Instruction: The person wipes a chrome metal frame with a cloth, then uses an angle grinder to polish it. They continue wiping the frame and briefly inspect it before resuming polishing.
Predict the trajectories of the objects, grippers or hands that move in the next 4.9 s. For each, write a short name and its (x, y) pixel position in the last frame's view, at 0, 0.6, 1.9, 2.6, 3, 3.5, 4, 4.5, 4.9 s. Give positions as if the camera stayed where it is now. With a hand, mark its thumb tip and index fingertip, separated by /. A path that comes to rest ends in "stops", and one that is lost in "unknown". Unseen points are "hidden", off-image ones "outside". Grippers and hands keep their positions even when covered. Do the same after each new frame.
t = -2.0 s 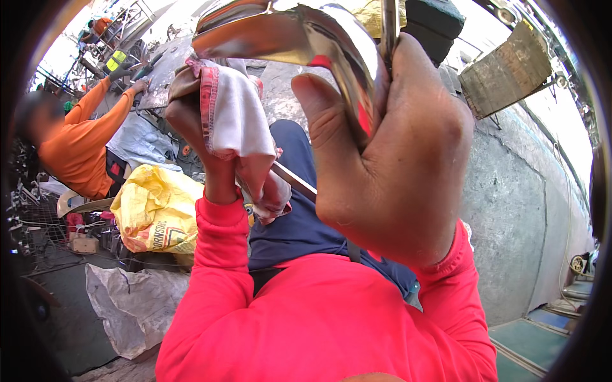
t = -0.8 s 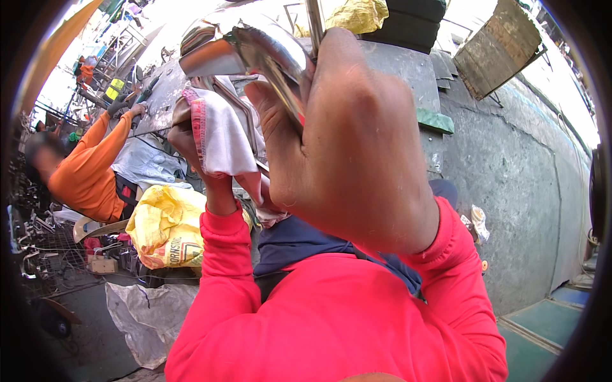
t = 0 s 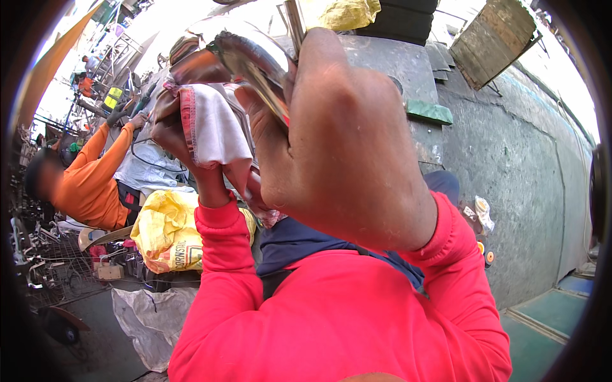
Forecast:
chrome metal frame: (251, 69) (259, 69) (281, 77) (294, 92) (337, 101) (350, 107) (341, 111) (315, 115) (316, 117)
stained pink and white cloth: (218, 136) (224, 142) (233, 130) (233, 126) (258, 152) (257, 165) (257, 163) (252, 168) (252, 163)
left hand: (200, 100)/(186, 94) (217, 114)/(206, 106) (216, 88)/(210, 75) (228, 85)/(206, 69) (236, 130)/(228, 110) (269, 148)/(268, 124) (251, 126)/(256, 120) (234, 138)/(240, 137) (231, 132)/(240, 139)
right hand: (270, 119)/(310, 79) (274, 114)/(321, 79) (288, 93)/(332, 72) (315, 63)/(339, 51) (383, 48)/(386, 53) (413, 54)/(411, 69) (394, 54)/(397, 65) (359, 51)/(382, 69) (359, 51)/(371, 55)

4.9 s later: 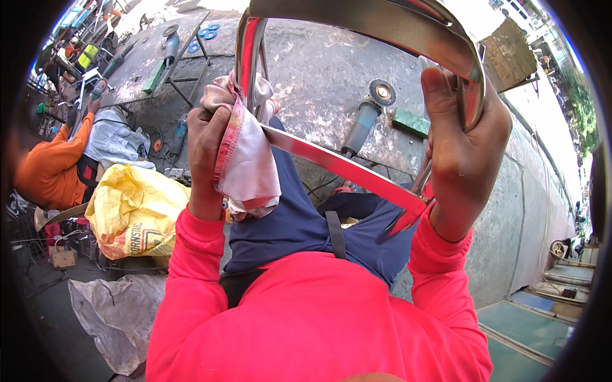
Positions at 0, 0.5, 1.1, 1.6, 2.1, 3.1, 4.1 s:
chrome metal frame: (352, 119) (350, 112) (349, 114) (340, 112) (334, 111) (330, 109) (324, 115)
stained pink and white cloth: (244, 153) (242, 151) (247, 138) (233, 146) (240, 144) (226, 157) (229, 167)
left hand: (227, 112)/(233, 121) (214, 117)/(226, 115) (235, 103)/(240, 95) (217, 115)/(219, 104) (229, 105)/(228, 96) (196, 115)/(203, 100) (203, 129)/(212, 129)
right hand: (430, 70)/(429, 74) (432, 68)/(431, 76) (418, 49)/(419, 59) (405, 40)/(400, 24) (397, 28)/(388, 21) (389, 27)/(388, 18) (400, 52)/(401, 55)

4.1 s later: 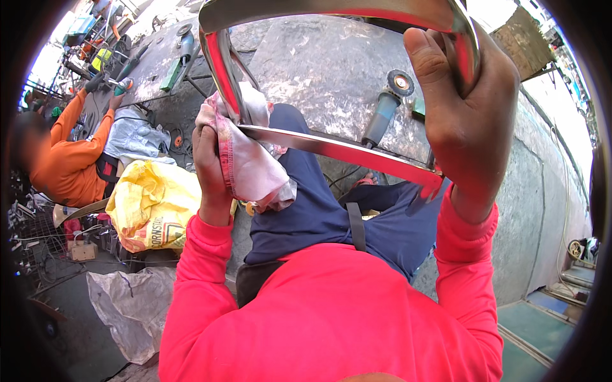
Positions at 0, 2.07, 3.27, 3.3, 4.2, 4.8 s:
chrome metal frame: (339, 100) (343, 79) (390, 114) stops
stained pink and white cloth: (249, 158) (263, 134) (405, 172) (405, 169) (449, 140) (428, 146)
left hand: (222, 121)/(231, 121) (258, 82)/(258, 75) (435, 164)/(431, 155) (437, 165)/(432, 154) (470, 132)/(468, 129) (454, 138)/(448, 142)
right hand: (410, 35)/(412, 39) (405, 28)/(408, 23) (521, 100)/(470, 96) (521, 101)/(472, 100) (519, 102)/(465, 78) (513, 99)/(463, 70)

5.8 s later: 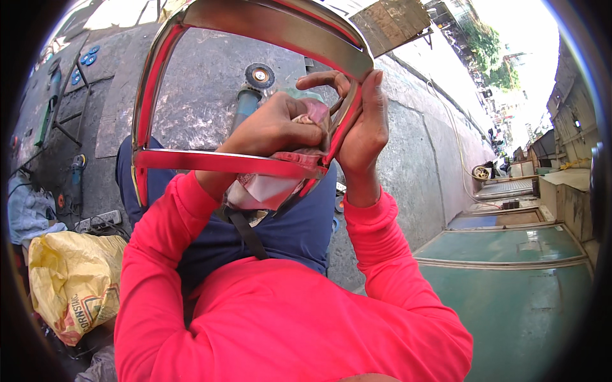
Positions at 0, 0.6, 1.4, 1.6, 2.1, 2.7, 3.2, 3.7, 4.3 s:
stained pink and white cloth: (290, 153) (290, 152) (298, 142) (294, 148) (290, 156) (293, 146) (292, 153) (295, 152) (297, 138)
left hand: (319, 137)/(314, 145) (323, 131)/(309, 145) (328, 111)/(323, 129) (320, 124)/(314, 141) (327, 130)/(318, 139) (322, 105)/(321, 123) (323, 122)/(307, 138) (326, 130)/(308, 141) (325, 106)/(309, 120)
right hand: (389, 72)/(325, 54) (390, 67)/(325, 50) (389, 61)/(315, 62) (390, 65)/(321, 59) (398, 71)/(328, 51) (397, 70)/(322, 61) (387, 71)/(322, 66) (393, 76)/(328, 63) (387, 67)/(322, 65)

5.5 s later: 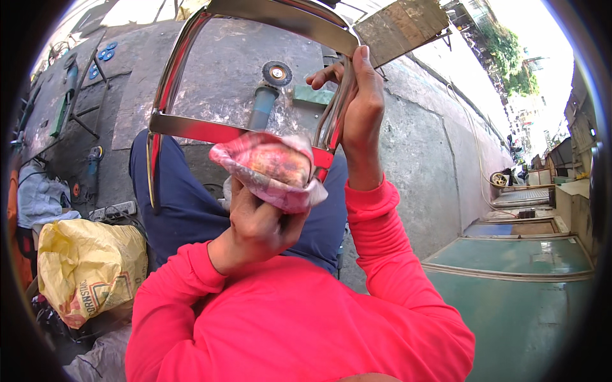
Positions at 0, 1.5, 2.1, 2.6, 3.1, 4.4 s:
chrome metal frame: (253, 100) (246, 108) (254, 111) (249, 111) (243, 112) (239, 123)
stained pink and white cloth: (273, 172) (301, 144) (255, 123) (300, 142) (287, 146) (293, 216)
left hand: (297, 194)/(300, 181) (299, 175)/(305, 165) (267, 133)/(265, 118) (306, 179)/(314, 162) (295, 178)/(309, 164) (266, 229)/(285, 214)
right hand: (365, 50)/(326, 64) (328, 54)/(313, 58) (354, 51)/(322, 69) (352, 52)/(318, 74) (323, 57)/(306, 63) (316, 50)/(285, 67)

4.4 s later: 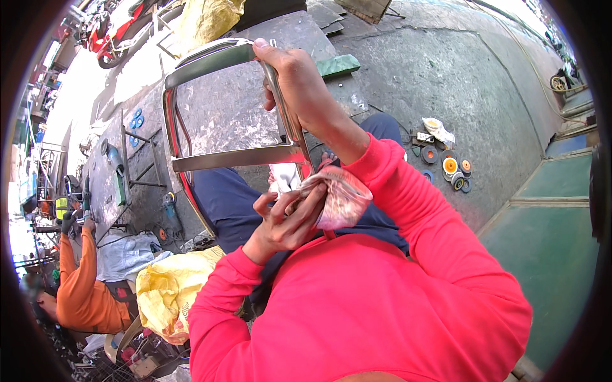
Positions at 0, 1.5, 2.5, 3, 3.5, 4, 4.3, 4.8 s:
chrome metal frame: (237, 138) (261, 137) (259, 129) (236, 129) (234, 111) (253, 118) (270, 119) (268, 118)
stained pink and white cloth: (330, 196) (312, 180) (293, 206) (313, 159) (321, 203) (326, 204) (215, 256) (246, 217)
left hand: (310, 215)/(318, 197) (298, 175)/(314, 177) (268, 207)/(281, 192) (348, 181)/(351, 161) (338, 226)/(349, 208) (351, 234)/(342, 203) (186, 294)/(182, 275) (235, 204)/(211, 208)
right hand: (259, 44)/(252, 71) (316, 2)/(308, 55) (305, 4)/(305, 53) (264, 3)/(276, 46) (243, 11)/(255, 35) (257, 36)/(272, 41) (268, 42)/(282, 47) (266, 41)/(272, 45)

